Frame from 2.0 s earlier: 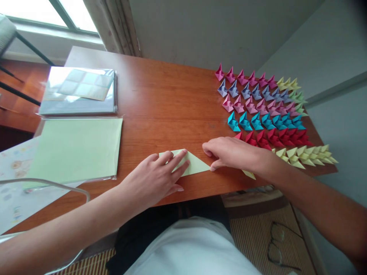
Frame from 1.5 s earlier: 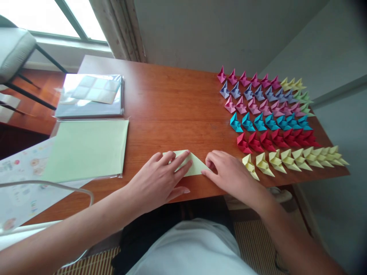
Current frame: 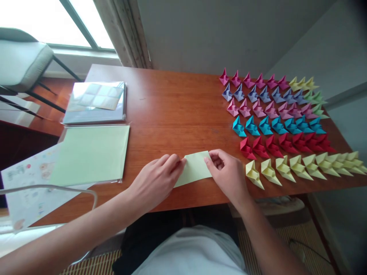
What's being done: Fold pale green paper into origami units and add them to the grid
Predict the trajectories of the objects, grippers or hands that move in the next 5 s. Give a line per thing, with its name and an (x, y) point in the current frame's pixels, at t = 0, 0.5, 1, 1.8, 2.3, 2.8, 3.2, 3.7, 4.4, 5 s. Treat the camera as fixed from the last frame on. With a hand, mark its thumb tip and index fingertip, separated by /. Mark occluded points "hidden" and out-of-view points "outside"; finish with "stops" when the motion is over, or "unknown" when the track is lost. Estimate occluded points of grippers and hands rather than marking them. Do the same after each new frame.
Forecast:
left hand: (176, 171)/(184, 162) (180, 172)/(185, 159) (176, 172)/(185, 161) (177, 172)/(184, 161) (179, 185)/(189, 173) (180, 184)/(188, 173) (179, 183)/(188, 172) (180, 183)/(190, 168) stops
right hand: (207, 159)/(206, 160) (208, 159)/(203, 158) (204, 178)/(191, 173) (202, 178)/(194, 174) (201, 179)/(193, 175) stops

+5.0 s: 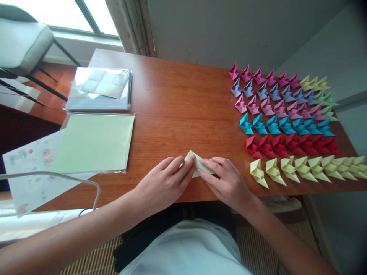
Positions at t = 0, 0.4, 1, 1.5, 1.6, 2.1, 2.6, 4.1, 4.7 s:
pale green folded origami paper: (196, 165) (197, 166) (198, 166) (198, 166) (198, 166) (197, 166) (207, 171) (208, 177) (209, 179)
left hand: (185, 178)/(196, 165) (184, 178)/(194, 165) (183, 177)/(194, 165) (183, 177)/(194, 165) (183, 177)/(194, 164) (185, 179)/(196, 165) (205, 183)/(207, 157) (215, 187)/(215, 157) (216, 191)/(217, 160)
right hand: (205, 175)/(196, 172) (201, 153)/(200, 155) (192, 148)/(204, 152) (219, 168)/(225, 163) (225, 169)/(227, 164) (211, 170)/(216, 173) (221, 161)/(219, 159) (215, 169)/(215, 176) (205, 177)/(210, 175)

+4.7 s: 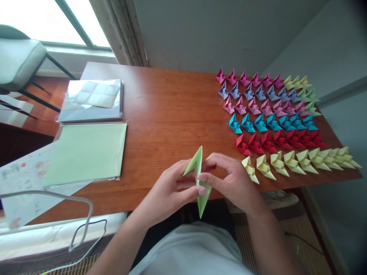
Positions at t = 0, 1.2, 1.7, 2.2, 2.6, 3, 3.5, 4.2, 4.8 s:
pale green folded origami paper: (199, 179) (200, 171) (199, 175) (200, 182) (199, 183) (200, 189) (199, 188) (194, 185) (196, 172)
left hand: (206, 190)/(207, 161) (198, 182)/(201, 155) (187, 174)/(195, 152) (202, 174)/(203, 170) (202, 177)/(200, 180) (205, 180)/(201, 184) (204, 179)/(194, 189) (199, 173)/(189, 187) (184, 164)/(185, 170)
right hand: (195, 177)/(200, 176) (201, 171)/(195, 161) (210, 169)/(196, 159) (206, 176)/(195, 162) (208, 164)/(201, 158) (199, 166)/(199, 173) (202, 161)/(200, 172) (197, 168)/(202, 177) (204, 161)/(206, 168)

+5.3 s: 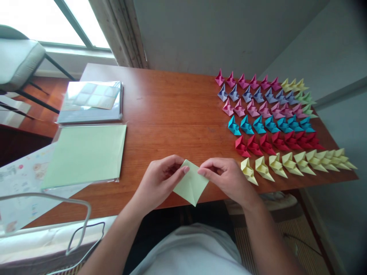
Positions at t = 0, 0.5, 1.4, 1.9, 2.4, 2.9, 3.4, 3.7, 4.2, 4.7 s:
pale green folded origami paper: (191, 183) (185, 178) (186, 165) (189, 162) (187, 164) (187, 166) stops
left hand: (190, 169)/(186, 173) (185, 162)/(182, 166) (179, 156)/(176, 159) (187, 163)/(184, 168) (181, 162)/(179, 169) (181, 161)/(181, 167) (182, 169)/(189, 160) (185, 170)/(190, 166) (184, 174)/(192, 168) (187, 167)/(189, 169)
right hand: (198, 169)/(199, 174) (205, 165)/(200, 166) (184, 174)/(186, 174) (190, 169)/(187, 167) (209, 162)/(201, 156) (204, 167)/(190, 159) (201, 168)/(192, 165) (200, 175)/(192, 171) (198, 170)/(193, 171) (199, 165)/(192, 167)

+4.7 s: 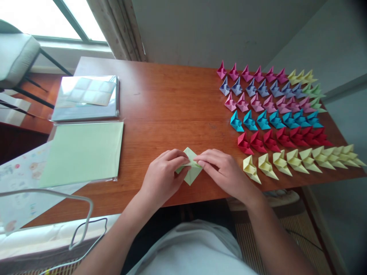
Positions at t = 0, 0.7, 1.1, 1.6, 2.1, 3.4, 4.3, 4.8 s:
left hand: (187, 165)/(189, 167) (190, 168)/(190, 168) (190, 165)/(189, 168) (185, 162)/(188, 147) (185, 160)/(188, 151) (197, 183)/(195, 160) (200, 184)/(194, 160) (213, 205)/(198, 162)
right hand: (200, 163)/(192, 165) (202, 165)/(199, 166) (202, 163)/(199, 165) (196, 157)/(198, 162) (196, 155)/(200, 162) (194, 152)/(189, 149) (191, 149)/(191, 151) (191, 149)/(192, 151)

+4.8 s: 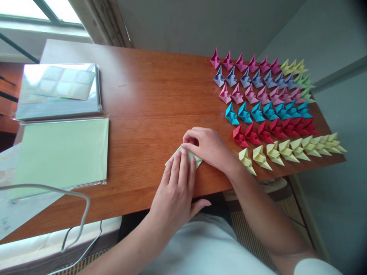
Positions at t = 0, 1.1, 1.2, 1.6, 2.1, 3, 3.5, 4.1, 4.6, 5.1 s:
pale green folded origami paper: (184, 161) (185, 165) (183, 164) (182, 166) (187, 166) (186, 150) (182, 164) stops
left hand: (210, 200)/(193, 159) (194, 201)/(182, 163) (186, 202)/(174, 165) (172, 196)/(167, 166) (185, 159)/(188, 147) (177, 154)/(174, 145) (169, 164)/(174, 165) (172, 172)/(181, 166) (169, 179)/(179, 170) (167, 179)/(175, 173)
right hand: (185, 145)/(186, 147) (209, 172)/(198, 159) (209, 172)/(198, 160) (208, 168)/(197, 160) (206, 160)/(200, 153) (202, 164)/(204, 147) (204, 164)/(195, 162) (200, 169)/(189, 166) (197, 171)/(189, 168) (196, 171)/(190, 169)

